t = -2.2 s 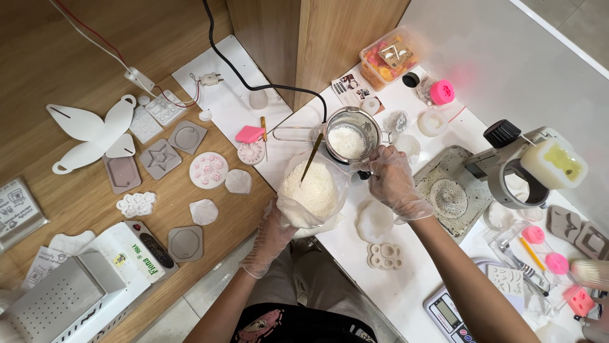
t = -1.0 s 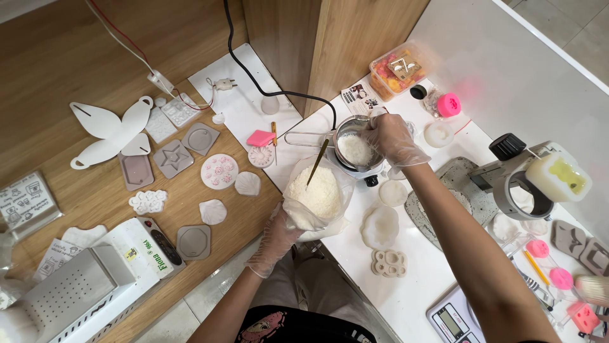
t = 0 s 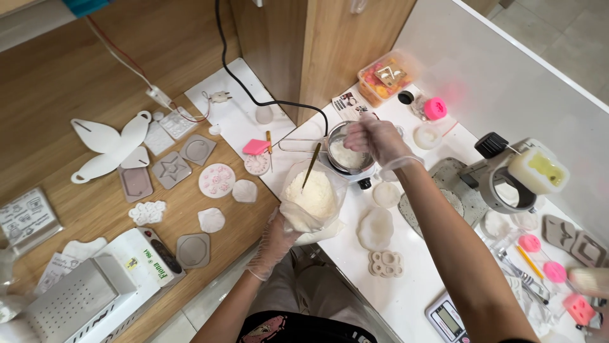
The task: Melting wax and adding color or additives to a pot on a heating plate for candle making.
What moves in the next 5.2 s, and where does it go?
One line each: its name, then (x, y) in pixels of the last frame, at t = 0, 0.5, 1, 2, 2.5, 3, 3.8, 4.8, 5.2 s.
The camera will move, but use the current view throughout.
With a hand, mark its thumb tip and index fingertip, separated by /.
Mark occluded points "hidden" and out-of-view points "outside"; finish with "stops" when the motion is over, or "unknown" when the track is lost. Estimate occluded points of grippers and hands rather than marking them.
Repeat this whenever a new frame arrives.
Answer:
clear plastic bag of white wax flakes: (312, 200) (314, 202) (240, 216) (46, 184) (46, 192) stops
thin metal spoon: (312, 166) (315, 169) (222, 175) hidden hidden hidden hidden hidden outside
left hand: (308, 228)/(292, 203) (306, 227)/(294, 206) (238, 252)/(219, 220) outside (43, 226)/(49, 211) (387, 256)/(397, 257) (357, 325)/(358, 311) (303, 189)/(293, 166) (291, 190)/(293, 175)
right hand: (365, 116)/(350, 128) (333, 195)/(340, 177) (240, 186)/(249, 207) (36, 141)/(37, 138) (126, 126)/(118, 125) (428, 171)/(405, 151) (429, 320)/(423, 308) (374, 243)/(372, 237) (266, 207)/(262, 196)

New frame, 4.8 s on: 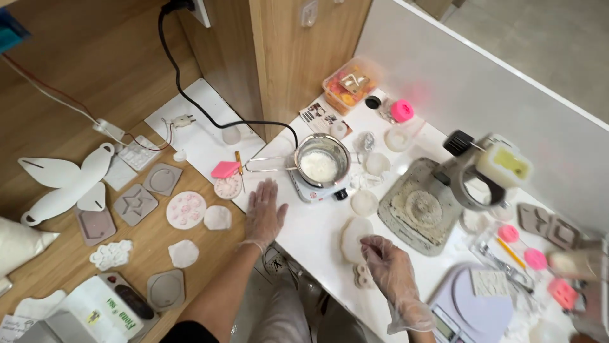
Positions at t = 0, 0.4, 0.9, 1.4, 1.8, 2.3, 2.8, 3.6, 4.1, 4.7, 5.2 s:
thin metal spoon: hidden outside outside outside outside outside (364, 244) (362, 186) (359, 181) (351, 188) (365, 179)
steel melting pot with wire handle: (322, 161) (322, 161) (322, 161) (322, 161) (322, 161) (322, 161) (322, 161) (322, 161) (357, 172) stops
left hand: (285, 201)/(272, 178) (274, 203)/(274, 187) (66, 215)/(66, 219) outside outside outside (379, 267)/(380, 277) (320, 196)/(316, 167) (316, 189)/(317, 172) (327, 184)/(317, 179) (328, 177)/(318, 177)
right hand: (364, 251)/(361, 244) (247, 228)/(242, 216) (173, 229)/(168, 230) (212, 246)/(211, 252) (229, 244)/(226, 248) (225, 282)/(214, 257) (385, 284)/(381, 256) (373, 196)/(370, 188) (367, 201)/(364, 195) (369, 207)/(364, 200) (378, 193)/(375, 192)

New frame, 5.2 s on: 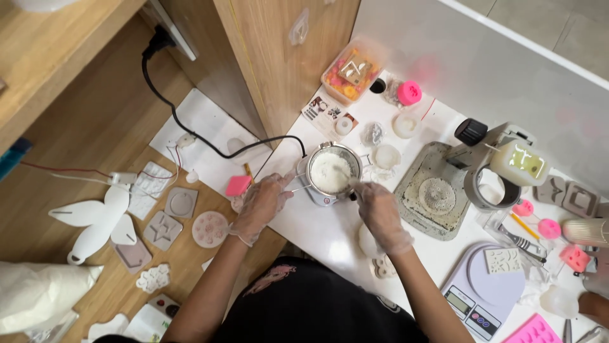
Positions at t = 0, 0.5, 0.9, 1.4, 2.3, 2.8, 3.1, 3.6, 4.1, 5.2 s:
thin metal spoon: (344, 174) (351, 166) (346, 167) (341, 170) (349, 167) (350, 171) (345, 168) (346, 169) (354, 168) (344, 164)
left hand: (299, 184)/(291, 183) (297, 189)/(290, 181) (298, 189)/(292, 182) (297, 186)/(291, 179) (294, 188)/(296, 172) (295, 188)/(294, 173) (297, 186)/(292, 179) (299, 187)/(291, 181) (295, 190)/(295, 175) (298, 187)/(291, 182)
right hand: (355, 192)/(352, 190) (362, 180)/(357, 174) (360, 182)/(355, 176) (354, 179)/(357, 182) (362, 179)/(364, 170) (359, 181)/(362, 176) (356, 177)/(358, 174) (358, 181)/(359, 174) (365, 181)/(364, 170) (360, 171)/(361, 170)

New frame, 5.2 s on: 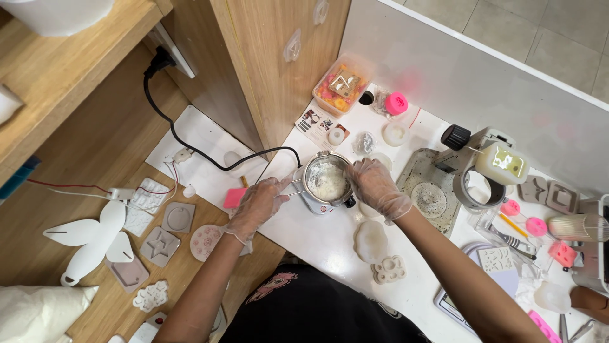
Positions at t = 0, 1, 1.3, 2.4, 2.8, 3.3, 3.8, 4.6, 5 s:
thin metal spoon: (337, 171) (342, 183) (343, 184) (344, 182) (337, 186) (330, 193) (346, 177) (349, 188) (346, 179)
right hand: (352, 176)/(353, 175) (354, 190)/(357, 186) (352, 190)/(356, 184) (353, 189)/(350, 190) (354, 199)/(354, 192) (348, 204)/(348, 195) (351, 185)/(349, 177) (357, 192)/(356, 194) (356, 186)/(357, 185)

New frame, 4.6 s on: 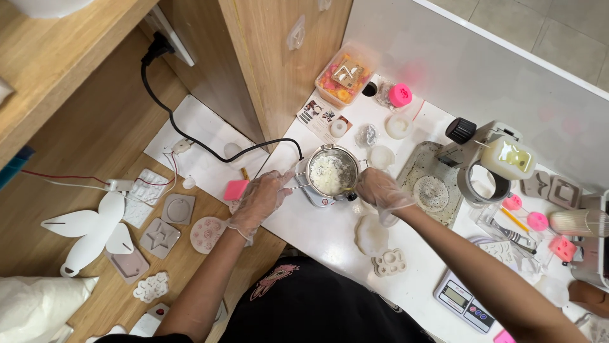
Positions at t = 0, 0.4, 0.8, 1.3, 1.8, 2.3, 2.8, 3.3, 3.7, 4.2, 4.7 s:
thin metal spoon: (349, 183) (347, 174) (343, 177) (346, 165) (348, 159) (346, 172) (347, 171) (348, 178) (342, 177) (343, 168) (335, 169)
right hand: (357, 187)/(356, 189) (356, 181)/(358, 180) (358, 192)/(357, 188) (352, 166)/(351, 163) (357, 158)/(362, 162) (358, 175)/(355, 174) (361, 184)/(363, 190) (355, 183)/(351, 182) (354, 176)/(358, 189) (351, 170)/(351, 171) (349, 166)/(354, 169)

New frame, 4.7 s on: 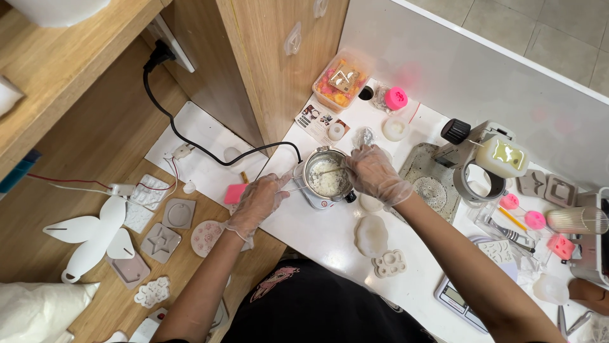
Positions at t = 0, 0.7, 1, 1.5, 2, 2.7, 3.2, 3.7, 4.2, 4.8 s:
thin metal spoon: (333, 171) (328, 168) (328, 169) (332, 167) (333, 168) (330, 167) (341, 171) (345, 173) (346, 185) (350, 184)
left hand: (291, 193)/(288, 184) (291, 193)/(289, 181) (290, 194)/(289, 181) (293, 193)/(287, 185) (295, 192)/(285, 187) (293, 192)/(285, 187) (293, 192)/(284, 188) (293, 198)/(288, 189) (298, 210)/(290, 196) (304, 213)/(297, 196)
right hand: (347, 168)/(352, 170) (333, 163)/(339, 164) (339, 165)/(342, 164) (343, 165)/(347, 166) (351, 168)/(351, 169) (343, 165)/(348, 167) (352, 171)/(353, 173) (352, 180)/(356, 182) (348, 192)/(353, 200) (359, 193)/(359, 187)

